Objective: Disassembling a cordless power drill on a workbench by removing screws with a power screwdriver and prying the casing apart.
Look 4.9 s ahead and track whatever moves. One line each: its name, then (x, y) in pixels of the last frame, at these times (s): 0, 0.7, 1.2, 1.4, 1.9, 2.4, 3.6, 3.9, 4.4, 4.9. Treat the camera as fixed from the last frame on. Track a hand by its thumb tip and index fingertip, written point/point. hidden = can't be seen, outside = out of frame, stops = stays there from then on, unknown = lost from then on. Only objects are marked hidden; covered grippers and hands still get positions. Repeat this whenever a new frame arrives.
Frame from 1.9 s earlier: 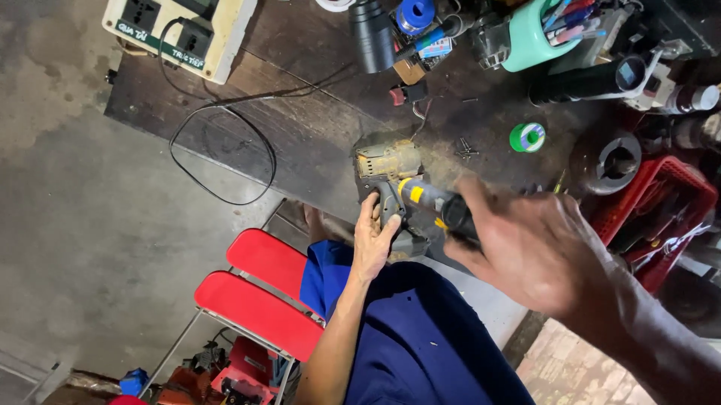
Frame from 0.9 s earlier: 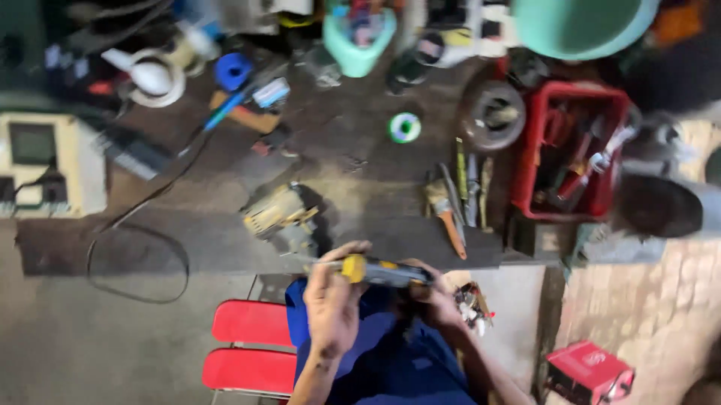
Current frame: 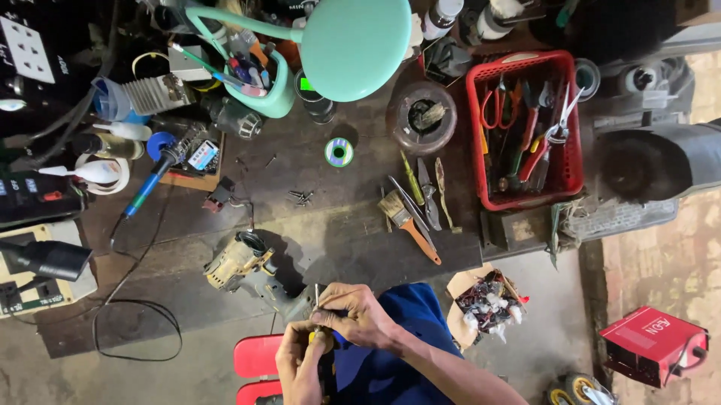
black and yellow power screwdriver: (326, 362) (324, 368) (315, 388) (307, 391) (303, 389) (294, 389) (279, 397) (302, 312) (301, 300) (281, 298)
silver screwdriver bit: (317, 298) (367, 214) (381, 206) (383, 208) stops
long dark screwdriver bit: (385, 208) (385, 208) (385, 208) (385, 208) (385, 208) (328, 322) (220, 320) (194, 320) (234, 300) (224, 300)
left hand: (321, 332)/(322, 329) (324, 343)/(329, 338) (311, 350)/(320, 343) (305, 353)/(313, 349) (304, 356)/(307, 352) (309, 359)/(309, 346) (264, 354)/(268, 330) (211, 331)/(218, 324) (255, 300)/(271, 285) (245, 299)/(263, 280)
right hand: (311, 317)/(309, 317) (359, 228)/(374, 242) (392, 220)/(399, 214) (398, 222)/(395, 218) (394, 223)/(404, 211) (329, 328)/(324, 332) (302, 337)/(296, 335) (362, 341)/(362, 321) (321, 330)/(312, 287) (299, 330)/(281, 292)

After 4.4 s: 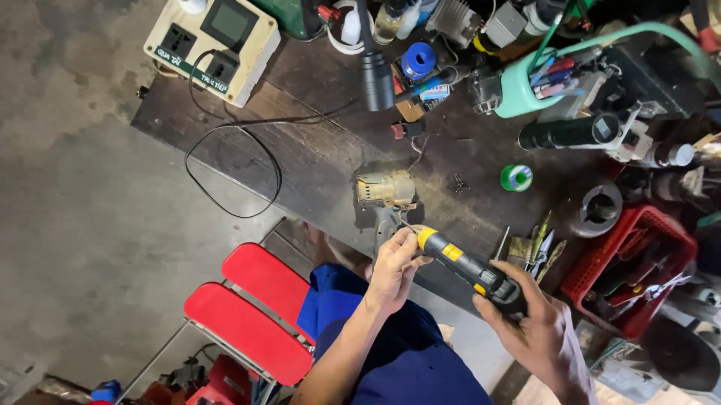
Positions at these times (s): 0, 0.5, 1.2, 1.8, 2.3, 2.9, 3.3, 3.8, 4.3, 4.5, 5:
black and yellow power screwdriver: (469, 268) (455, 253) (410, 228) (409, 230) (430, 232) (474, 227) (471, 207) (447, 199) (419, 184) (424, 186) (429, 188)
long dark screwdriver bit: (407, 223) (394, 215) hidden hidden hidden (407, 195) (403, 175) (389, 168) (378, 165) stops
left hand: (416, 235)/(427, 234) (401, 227)/(418, 224) (395, 246)/(396, 244) (383, 240)/(375, 232) (387, 243)/(373, 229) (382, 223)/(346, 189) (379, 212)/(360, 169) stops
right hand: (478, 304)/(495, 266) (468, 291)/(480, 251) (425, 273)/(436, 204) (430, 285)/(433, 218) (452, 277)/(453, 223) (496, 265)/(510, 222) (486, 244)/(499, 203) (464, 237)/(467, 193) (429, 229)/(441, 169) (439, 226)/(450, 175) (448, 229)/(455, 175)

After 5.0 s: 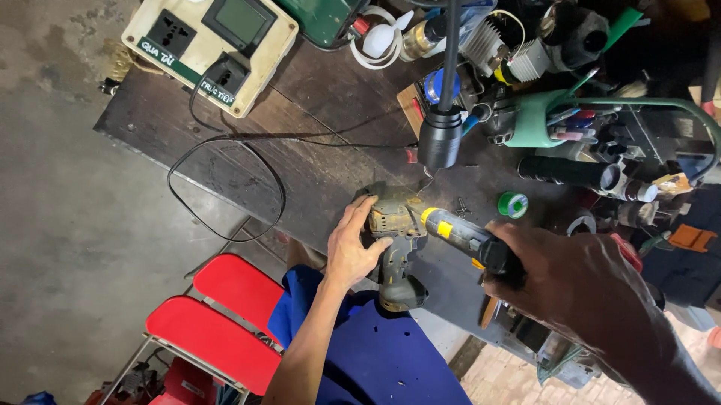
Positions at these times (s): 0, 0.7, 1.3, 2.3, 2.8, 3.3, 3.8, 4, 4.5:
black and yellow power screwdriver: (466, 239) (472, 242) (478, 248) (468, 255) (509, 299) (508, 325) (498, 345) (517, 355) (524, 360)
long dark screwdriver bit: (412, 209) (411, 210) (414, 210) (396, 213) (441, 243) (450, 269) (450, 293) (474, 303) (473, 298)
left hand: (388, 243)/(373, 198) (389, 242)/(363, 202) (387, 244)/(377, 212) (380, 245)/(380, 200) (381, 245)/(378, 202) (382, 246)/(377, 200) (379, 275)/(370, 252) (408, 316)/(383, 275) (406, 302)/(398, 276)
right hand: (487, 284)/(495, 228) (493, 287)/(494, 240) (507, 293)/(507, 235) (494, 299)/(503, 247) (522, 341)/(537, 302) (516, 362)/(530, 327) (499, 382)/(511, 345) (522, 396)/(536, 359) (533, 401)/(553, 366)

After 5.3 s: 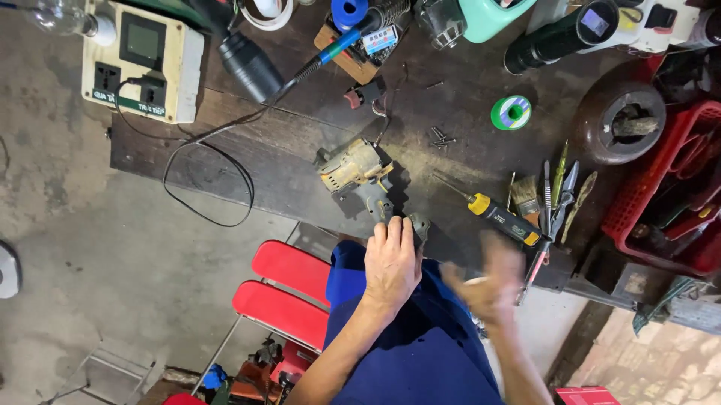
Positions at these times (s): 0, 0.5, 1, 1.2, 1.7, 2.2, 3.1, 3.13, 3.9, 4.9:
black and yellow power screwdriver: (509, 223) (509, 223) (509, 223) (509, 223) (509, 223) (513, 223) (520, 309) (513, 309) (403, 309) (407, 303)
worn yellow and grey cordless drill: (368, 191) (370, 191) (370, 193) (371, 193) (378, 199) (386, 203) (384, 185) stops
long dark screwdriver bit: (452, 186) (452, 186) (452, 186) (452, 186) (452, 186) (452, 186) (411, 272) (406, 273) hidden hidden
left hand: (420, 246)/(407, 220) (421, 246)/(407, 220) (427, 243)/(412, 218) (425, 245)/(413, 216) (442, 246)/(425, 215) (422, 265)/(392, 240) (422, 248)/(399, 222) stops
right hand: (446, 264)/(485, 237) (423, 235)/(420, 206) (418, 230)/(425, 210) (419, 229)/(425, 211) (418, 237)/(427, 226) (508, 248)/(540, 238) (581, 353)/(586, 293) (571, 349)/(574, 293) (454, 350)/(445, 299) (439, 341)/(455, 320)

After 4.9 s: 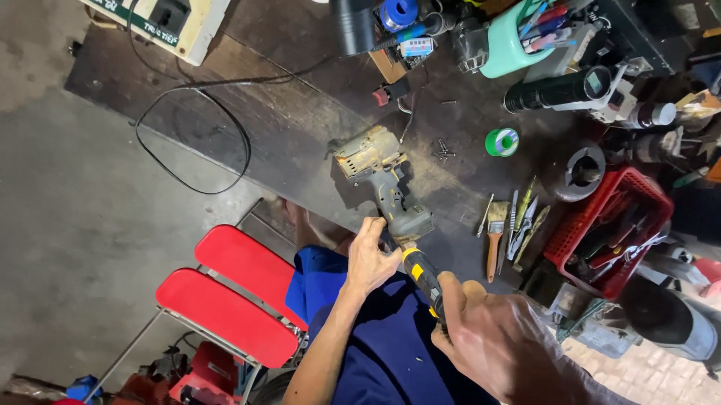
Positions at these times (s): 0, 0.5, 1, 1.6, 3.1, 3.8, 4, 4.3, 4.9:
black and yellow power screwdriver: (428, 283) (427, 286) (426, 289) (435, 285) (478, 245) (488, 241) (529, 260) (502, 249) (481, 211)
long dark screwdriver bit: hidden hidden hidden hidden hidden hidden (458, 218) (480, 185) (482, 154)
left hand: (409, 245)/(389, 223) (411, 246)/(391, 225) (413, 244)/(391, 227) (415, 244)/(390, 226) (416, 244)/(390, 227) (415, 246)/(391, 229) (415, 246)/(392, 226) (429, 242)/(412, 220) (414, 242)/(408, 213)
right hand: (436, 330)/(459, 308) (440, 327)/(453, 293) (444, 338)/(451, 284) (449, 335)/(457, 278) (491, 293)/(497, 233) (496, 272)/(502, 239) (553, 303)/(570, 261) (516, 275)/(498, 270) (465, 248)/(514, 239)

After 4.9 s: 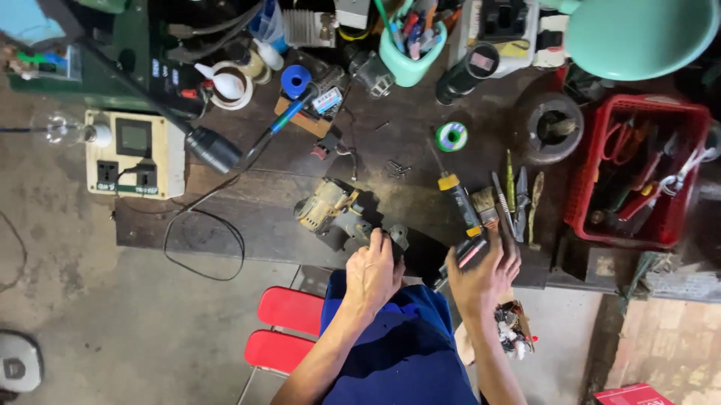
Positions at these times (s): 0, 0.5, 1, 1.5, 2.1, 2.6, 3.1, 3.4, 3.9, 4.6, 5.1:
left hand: (401, 262)/(385, 238) (398, 263)/(384, 242) (393, 265)/(381, 249) (395, 266)/(382, 247) (391, 261)/(362, 229) (382, 258)/(371, 238) (398, 261)/(380, 247) (396, 260)/(381, 244) (398, 264)/(383, 247) (397, 258)/(384, 239) (399, 260)/(380, 241)
right hand: (457, 250)/(494, 228) (394, 252)/(402, 220) (402, 256)/(401, 221) (396, 254)/(400, 222) (396, 250)/(399, 224) (394, 257)/(400, 227) (391, 248)/(400, 228) (388, 247)/(398, 228) (399, 241)/(401, 221) (394, 250)/(401, 221) (395, 249)/(399, 220)

